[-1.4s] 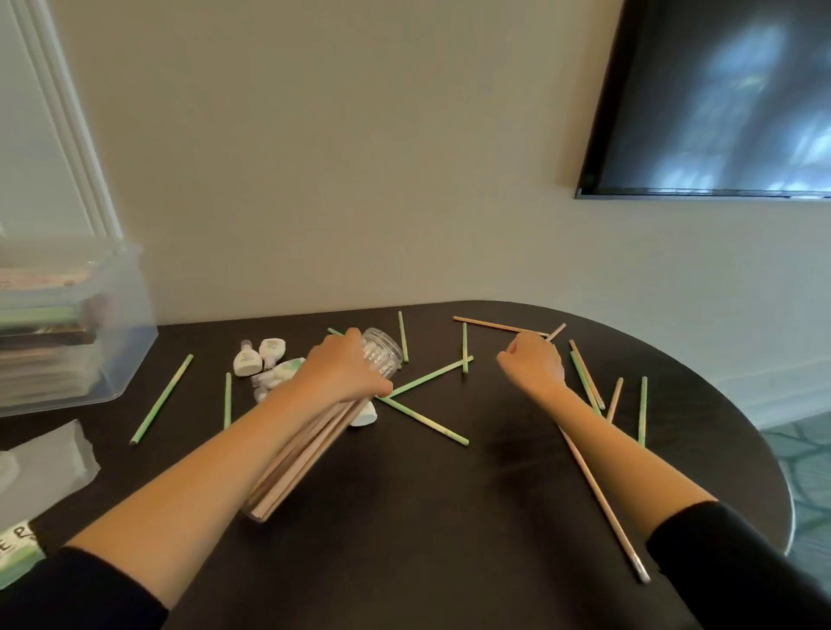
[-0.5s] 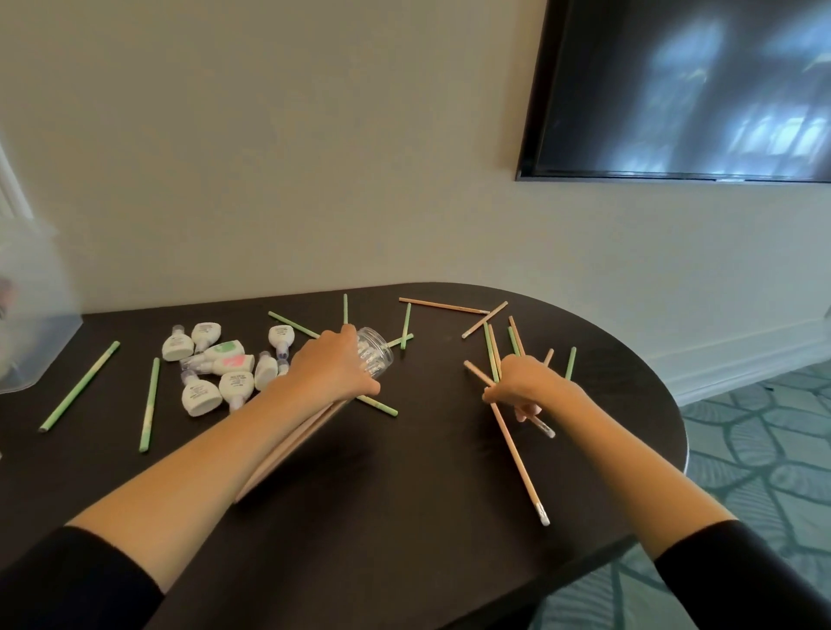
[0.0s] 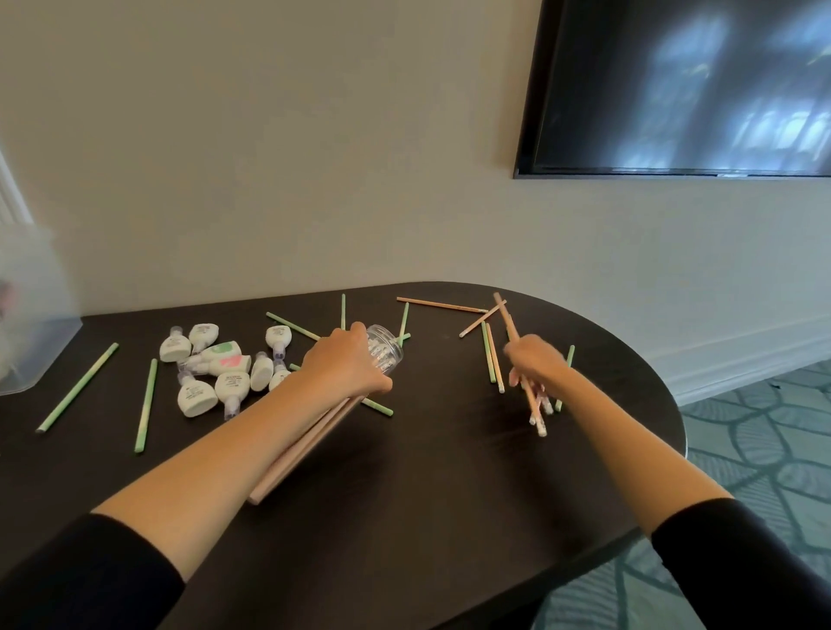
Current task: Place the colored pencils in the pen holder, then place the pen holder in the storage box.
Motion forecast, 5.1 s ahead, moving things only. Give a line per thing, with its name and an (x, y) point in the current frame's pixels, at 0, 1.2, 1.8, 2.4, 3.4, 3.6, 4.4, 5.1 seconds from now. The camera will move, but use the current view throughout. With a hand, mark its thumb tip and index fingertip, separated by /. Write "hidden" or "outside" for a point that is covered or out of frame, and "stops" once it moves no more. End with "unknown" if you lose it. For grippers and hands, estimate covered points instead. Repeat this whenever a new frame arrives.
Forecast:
clear cylindrical pen holder: (325, 414) (292, 402) (241, 417) (151, 427) (142, 410) (146, 411) (178, 413) (190, 412)
bunch of wooden pencils: (522, 365) (458, 299) (415, 323) (317, 327) (309, 328) (303, 337) (250, 325) hidden
left hand: (387, 381)/(360, 338) (352, 364)/(322, 324) (311, 374)/(283, 340) (248, 384)/(240, 352) (233, 381)/(228, 338) (245, 377)/(242, 336) (268, 381)/(252, 352) (269, 368)/(246, 335)
right hand: (510, 349)/(512, 357) (448, 274)/(434, 285) (404, 340)/(395, 347) (348, 332)/(337, 329) (345, 336)/(330, 337) (333, 351)/(318, 352) (288, 320)/(286, 294) (307, 277)/(253, 332)

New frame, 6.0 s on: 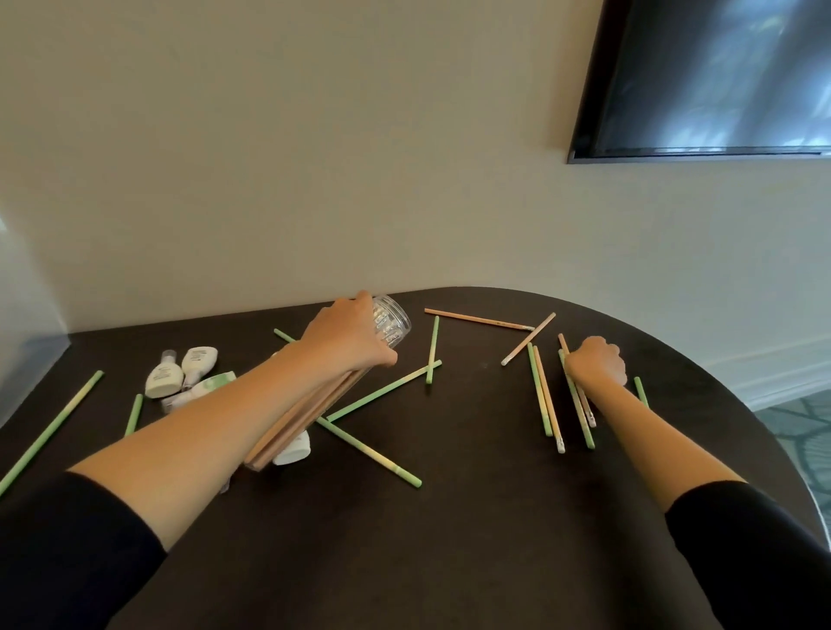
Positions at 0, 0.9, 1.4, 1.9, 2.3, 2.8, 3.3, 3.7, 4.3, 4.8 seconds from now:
clear cylindrical pen holder: (327, 382) (356, 383) (322, 405) (205, 426) (123, 373) (104, 370) (120, 382) (130, 382) (134, 395) (131, 397)
bunch of wooden pencils: (578, 381) (552, 395) (530, 358) (385, 341) (308, 337) (272, 337) (259, 328) (257, 360) (262, 368) (262, 358)
left hand: (392, 354)/(370, 309) (421, 356)/(396, 309) (402, 382)/(385, 340) (300, 409)/(294, 354) (216, 389)/(221, 309) (178, 400)/(183, 310) (183, 420)/(202, 328) (199, 410)/(202, 327) (200, 418)/(208, 331) (194, 416)/(200, 328)
right hand: (571, 360)/(587, 352) (533, 377)/(550, 372) (503, 329)/(497, 345) (373, 330)/(360, 334) (320, 318)/(307, 325) (293, 319)/(280, 323) (290, 310)/(274, 311) (268, 335)/(281, 337) (268, 352)/(277, 352) (268, 341)/(278, 340)

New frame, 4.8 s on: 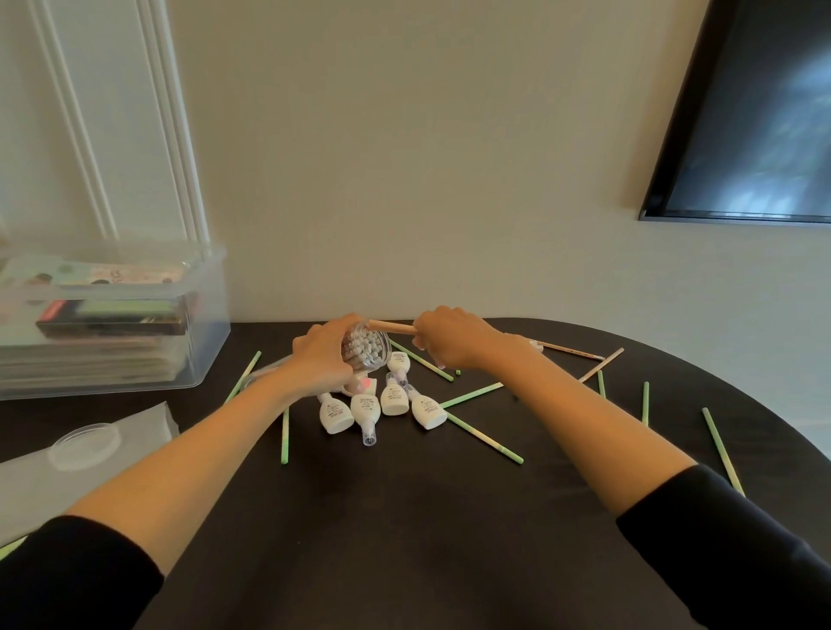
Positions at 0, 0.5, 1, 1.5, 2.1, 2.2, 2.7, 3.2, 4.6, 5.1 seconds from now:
clear cylindrical pen holder: (322, 364) (326, 365) (326, 357) (336, 356) (350, 339) (345, 333) (362, 339) (401, 322) (416, 340) (403, 338)
bunch of wooden pencils: (452, 335) (444, 328) (451, 330) (445, 321) (391, 291) hidden hidden hidden hidden hidden
pair of wooden pencils: (562, 349) (562, 349) (562, 349) (562, 349) (562, 349) (562, 349) (562, 349) (555, 345) (594, 365) (553, 317)
left hand: (362, 383)/(368, 321) (367, 380)/(376, 325) (363, 385)/(367, 321) (366, 384)/(378, 326) (385, 353)/(368, 300) (385, 351)/(369, 299) (407, 343)/(392, 296) (452, 326)/(448, 288) (464, 344)/(460, 301) (458, 343)/(455, 296)
right hand: (419, 334)/(420, 336) (420, 326)/(416, 323) (426, 330)/(418, 340) (416, 319)/(406, 316) (408, 277)/(406, 242) (391, 307)/(371, 255) (459, 333)/(452, 308) (541, 346)/(545, 328) (587, 360)/(599, 359) (547, 310)/(539, 314)

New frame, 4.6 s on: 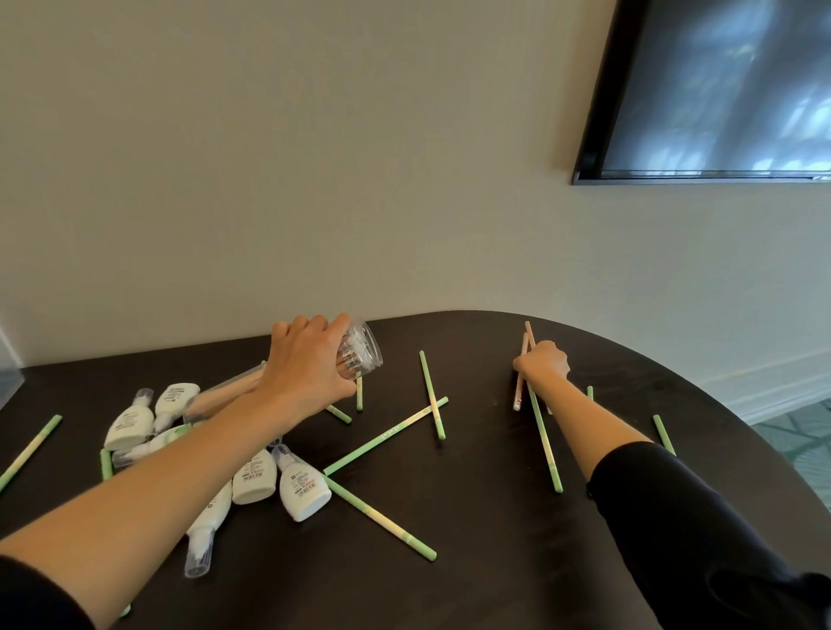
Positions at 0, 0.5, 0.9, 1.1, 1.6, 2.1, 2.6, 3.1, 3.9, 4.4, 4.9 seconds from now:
clear cylindrical pen holder: (288, 377) (255, 386) (197, 493) (161, 551) outside (153, 612) (123, 564) (78, 496) (87, 527) (122, 521) (107, 514)
pair of wooden pencils: (530, 366) (474, 326) (423, 406) (428, 422) (397, 461) (392, 462) (327, 456) (325, 440) (285, 455) (164, 445) hidden
left hand: (359, 373)/(350, 313) (342, 381)/(333, 313) (306, 482)/(305, 388) (315, 543)/(293, 428) outside/(279, 537) outside/(269, 512) (209, 579)/(234, 464) (154, 525)/(167, 397) (162, 550)/(200, 416) (212, 509)/(210, 394) (185, 456)/(144, 376)
right hand: (521, 363)/(536, 357) (466, 313)/(456, 320) (415, 368)/(402, 379) (416, 403)/(401, 415) (396, 423)/(379, 433) (394, 426)/(378, 441) (373, 422)/(353, 433) (392, 407)/(353, 381) (357, 402)/(310, 354) (283, 360)/(275, 265) (293, 418)/(254, 355)

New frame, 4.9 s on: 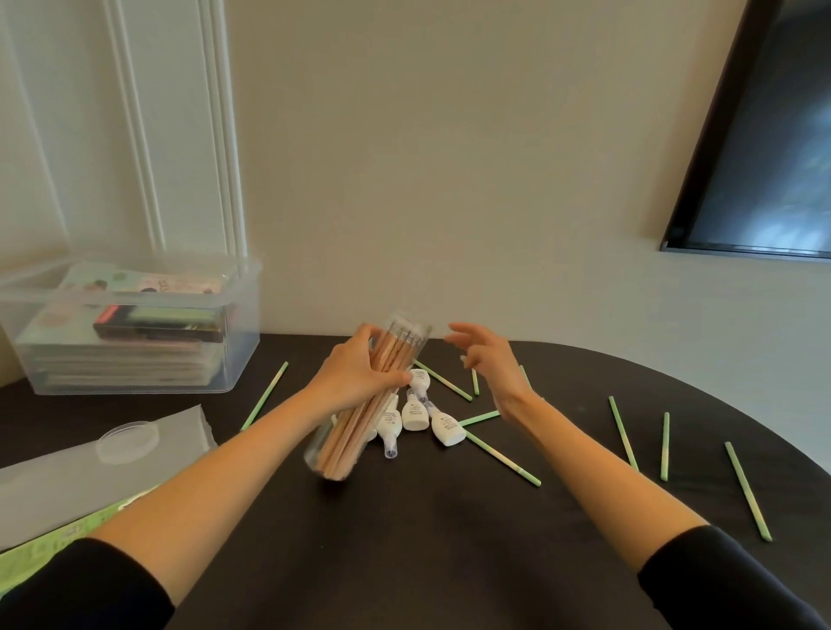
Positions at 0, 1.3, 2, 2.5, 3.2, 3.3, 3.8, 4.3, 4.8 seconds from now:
clear cylindrical pen holder: (367, 397) (281, 404) (351, 392) (391, 411) (392, 409) (394, 405) (394, 407) (397, 417) (401, 415)
clear round lid: (127, 442) hidden (257, 364) (320, 340) (316, 362) (316, 364) (314, 373) (317, 373) (323, 371)
left hand: (415, 372)/(388, 330) (139, 438)/(147, 427) (233, 355)/(266, 338) (312, 332)/(314, 327) (331, 326)/(327, 355) (331, 331)/(328, 364) (331, 341)/(338, 373) (328, 368)/(341, 348) (337, 342)/(346, 376)
right hand: (466, 367)/(444, 329) (256, 423)/(280, 395) (331, 410)/(345, 387) (375, 432)/(380, 403) (382, 439)/(383, 397) (389, 435)/(388, 390) (392, 440)/(390, 395) (399, 445)/(385, 420) (401, 442)/(383, 413)

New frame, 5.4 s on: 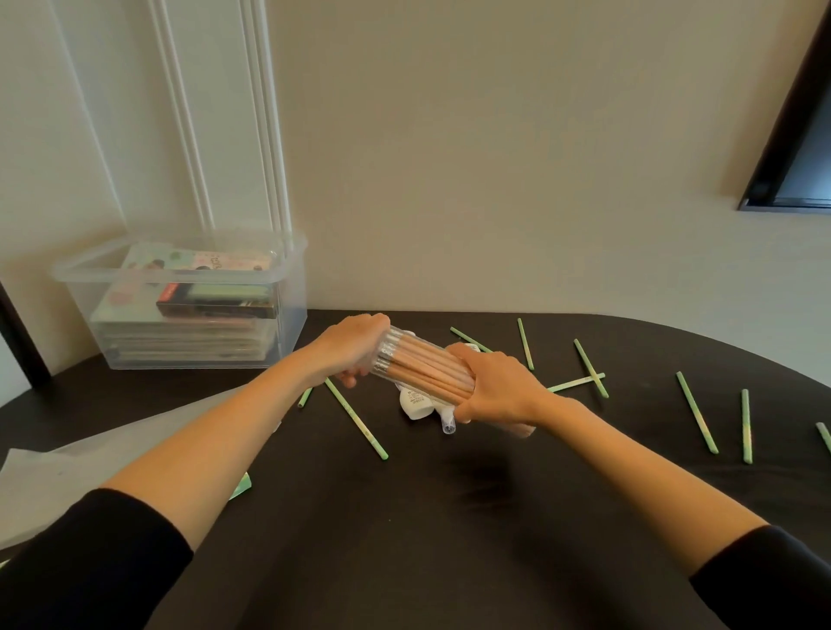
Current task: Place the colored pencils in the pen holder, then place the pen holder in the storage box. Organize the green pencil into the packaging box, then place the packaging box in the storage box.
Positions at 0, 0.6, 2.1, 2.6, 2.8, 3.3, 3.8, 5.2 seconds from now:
clear cylindrical pen holder: (452, 379) (453, 379) (428, 340) (340, 220) (289, 202) (227, 241) (227, 272) (215, 251)
clear round lid: (377, 348) (377, 359) (369, 276) (276, 182) (223, 177) (166, 231) (164, 267) (145, 246)
left hand: (384, 319)/(388, 348) (393, 322)/(401, 358) (377, 261)/(377, 286) (293, 177)/(287, 200) (239, 166)/(235, 189) (189, 213)/(181, 232) (173, 241)/(150, 256) (254, 384)/(244, 389)
right hand: (449, 416)/(440, 361) (461, 407)/(454, 363) (415, 360)/(408, 340) (332, 217)/(334, 232) (305, 207)/(317, 210) (241, 245)/(251, 237) (245, 266)/(257, 260) (343, 392)/(340, 377)

